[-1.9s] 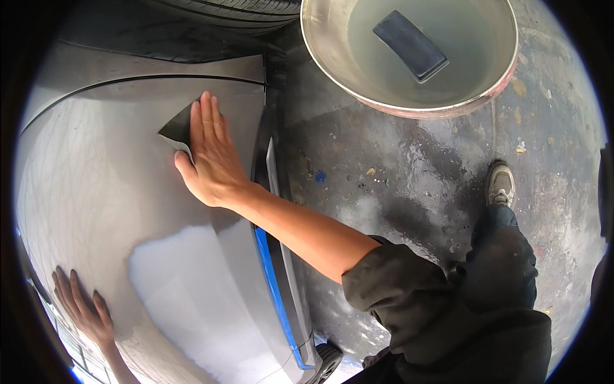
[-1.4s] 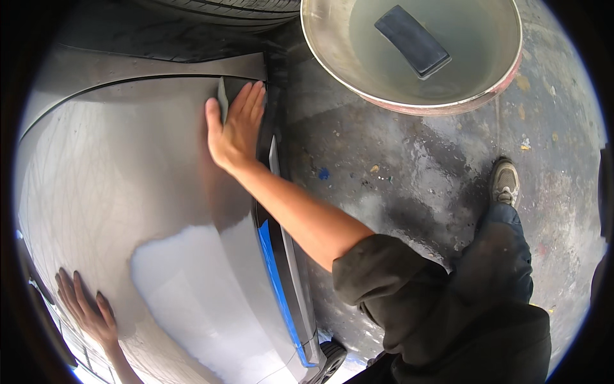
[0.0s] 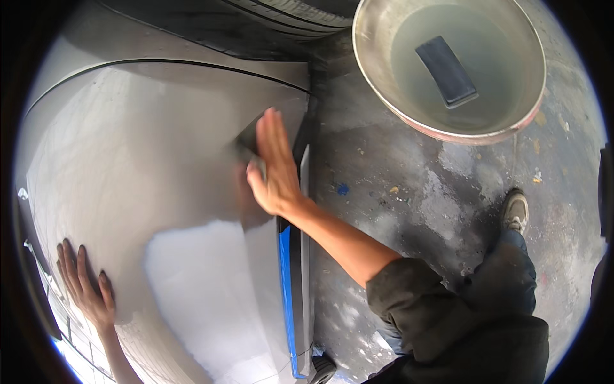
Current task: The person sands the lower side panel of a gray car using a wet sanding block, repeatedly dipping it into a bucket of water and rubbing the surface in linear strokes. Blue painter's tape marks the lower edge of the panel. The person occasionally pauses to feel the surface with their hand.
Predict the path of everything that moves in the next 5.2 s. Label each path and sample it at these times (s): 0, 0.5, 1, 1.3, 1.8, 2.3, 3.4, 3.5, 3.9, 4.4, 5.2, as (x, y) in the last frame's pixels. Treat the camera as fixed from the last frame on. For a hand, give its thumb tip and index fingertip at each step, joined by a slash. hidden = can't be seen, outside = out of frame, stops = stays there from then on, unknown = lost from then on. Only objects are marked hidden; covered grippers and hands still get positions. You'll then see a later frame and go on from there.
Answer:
gray-green sandpaper sheet: (256, 138) (238, 125) (178, 123) (205, 121) (144, 107) (186, 121) (228, 121) (175, 129) (185, 126) (139, 124) (160, 113)
right hand: (246, 156)/(266, 113) (243, 148)/(234, 91) (200, 147)/(177, 86) (218, 147)/(194, 86) (165, 133)/(136, 77) (204, 141)/(181, 80) (227, 155)/(227, 91) (194, 160)/(187, 91) (191, 157)/(184, 89) (155, 150)/(137, 85) (172, 133)/(155, 74)

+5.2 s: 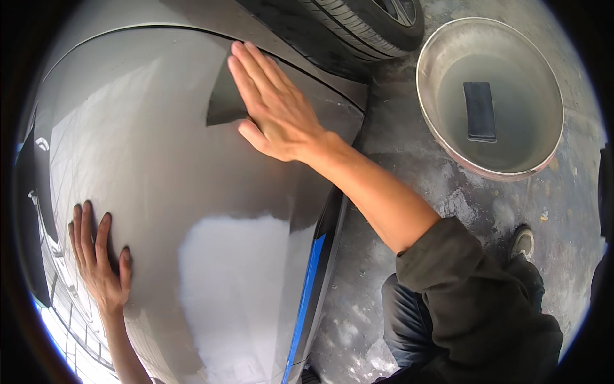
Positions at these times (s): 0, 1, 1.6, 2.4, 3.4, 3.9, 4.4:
gray-green sandpaper sheet: (231, 98) (311, 119) (338, 104) (305, 100) (284, 203) (287, 216) (309, 164)
right hand: (238, 121)/(237, 58) (306, 142)/(327, 95) (325, 107)/(353, 107) (273, 130)/(315, 92) (264, 209)/(303, 168) (269, 223)/(304, 186) (294, 165)/(329, 145)

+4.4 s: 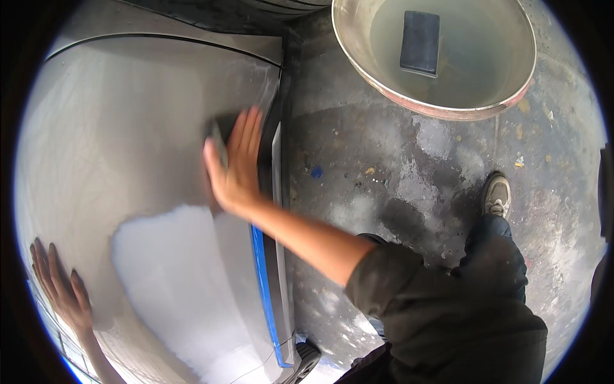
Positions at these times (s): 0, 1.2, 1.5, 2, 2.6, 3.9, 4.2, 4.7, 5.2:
gray-green sandpaper sheet: (226, 136) (162, 89) (176, 107) (133, 86) (102, 55) (99, 33) (148, 56) (261, 87) (212, 123)
right hand: (206, 141)/(248, 110) (172, 130)/(180, 69) (179, 138)/(173, 72) (147, 116)/(130, 62) (103, 81)/(86, 46) (100, 57)/(111, 53) (155, 73)/(155, 46) (269, 95)/(269, 66) (199, 144)/(228, 89)

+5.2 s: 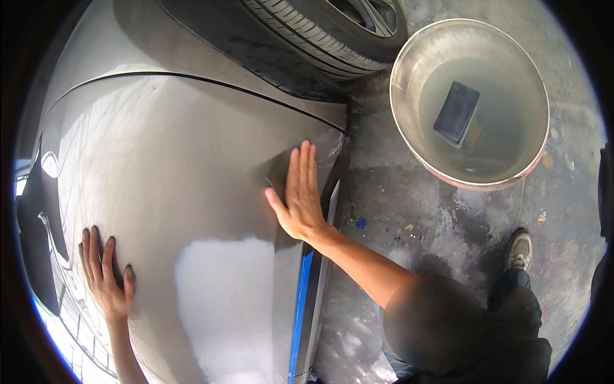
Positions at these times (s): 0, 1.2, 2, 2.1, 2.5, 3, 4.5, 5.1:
gray-green sandpaper sheet: (284, 173) (275, 170) (293, 191) (288, 204) (331, 137) (288, 251) (245, 261) (217, 170)
right hand: (270, 189)/(300, 147) (257, 191)/(293, 152) (277, 194)/(312, 170) (270, 208)/(306, 182) (316, 143)/(340, 132) (269, 257)/(301, 232) (249, 262)/(238, 223) (207, 207)/(225, 143)

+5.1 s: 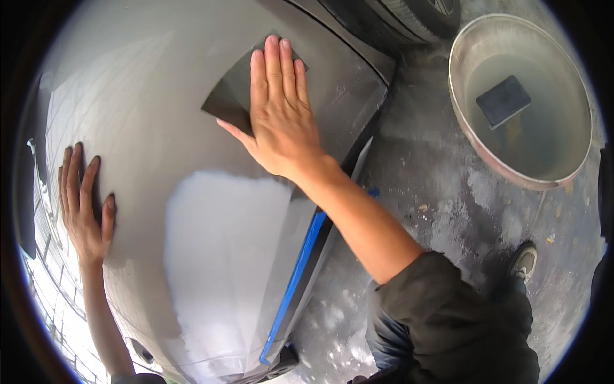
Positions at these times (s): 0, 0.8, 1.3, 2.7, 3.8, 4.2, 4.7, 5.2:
gray-green sandpaper sheet: (245, 91) (286, 81) (294, 117) (298, 175) (490, 71) (513, 136) (507, 110) (507, 97)
left hand: (107, 196)/(96, 160) (101, 192)/(94, 158) (101, 190)/(93, 157) (98, 196)/(88, 163) (203, 146)/(173, 114) (259, 120)/(215, 80) (268, 157)/(237, 120) (272, 199)/(249, 166)
right hand: (222, 133)/(262, 63) (262, 112)/(314, 58) (266, 148)/(317, 98) (275, 178)/(325, 143) (492, 70)/(481, 70) (507, 143)/(505, 140) (508, 126)/(509, 128) (498, 83)/(494, 96)

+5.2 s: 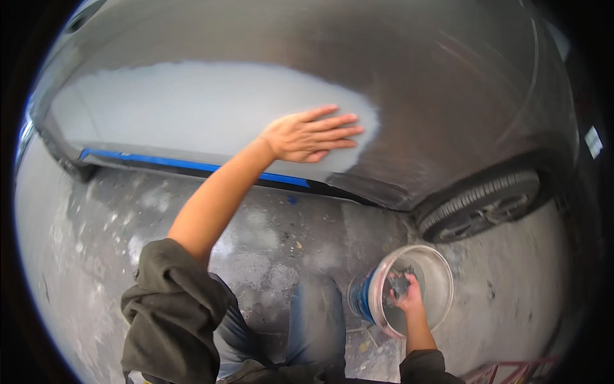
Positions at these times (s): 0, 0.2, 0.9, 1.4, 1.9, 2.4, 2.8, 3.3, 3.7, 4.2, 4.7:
gray-green sandpaper sheet: (400, 282) (435, 244) (412, 254) (427, 193) (361, 143) (376, 122) (382, 112) (371, 96) (441, 118) (469, 110) (439, 128)
left hand: (325, 152)/(359, 142) (323, 149)/(357, 140) (323, 66)/(366, 60) (319, 55)/(366, 56) (316, 59)/(353, 56) (308, 56)/(344, 37) (316, 62)/(351, 37) (305, 62)/(342, 31) unknown
right hand: (407, 275)/(398, 274) (447, 231)/(432, 226) (418, 245)/(409, 246) (428, 198)/(431, 175) (379, 155)/(369, 126) (386, 134)/(371, 99) (399, 121)/(390, 83) (390, 102)/(390, 62) (439, 113)/(444, 77) (446, 110)/(485, 84) (407, 129)/(459, 110)

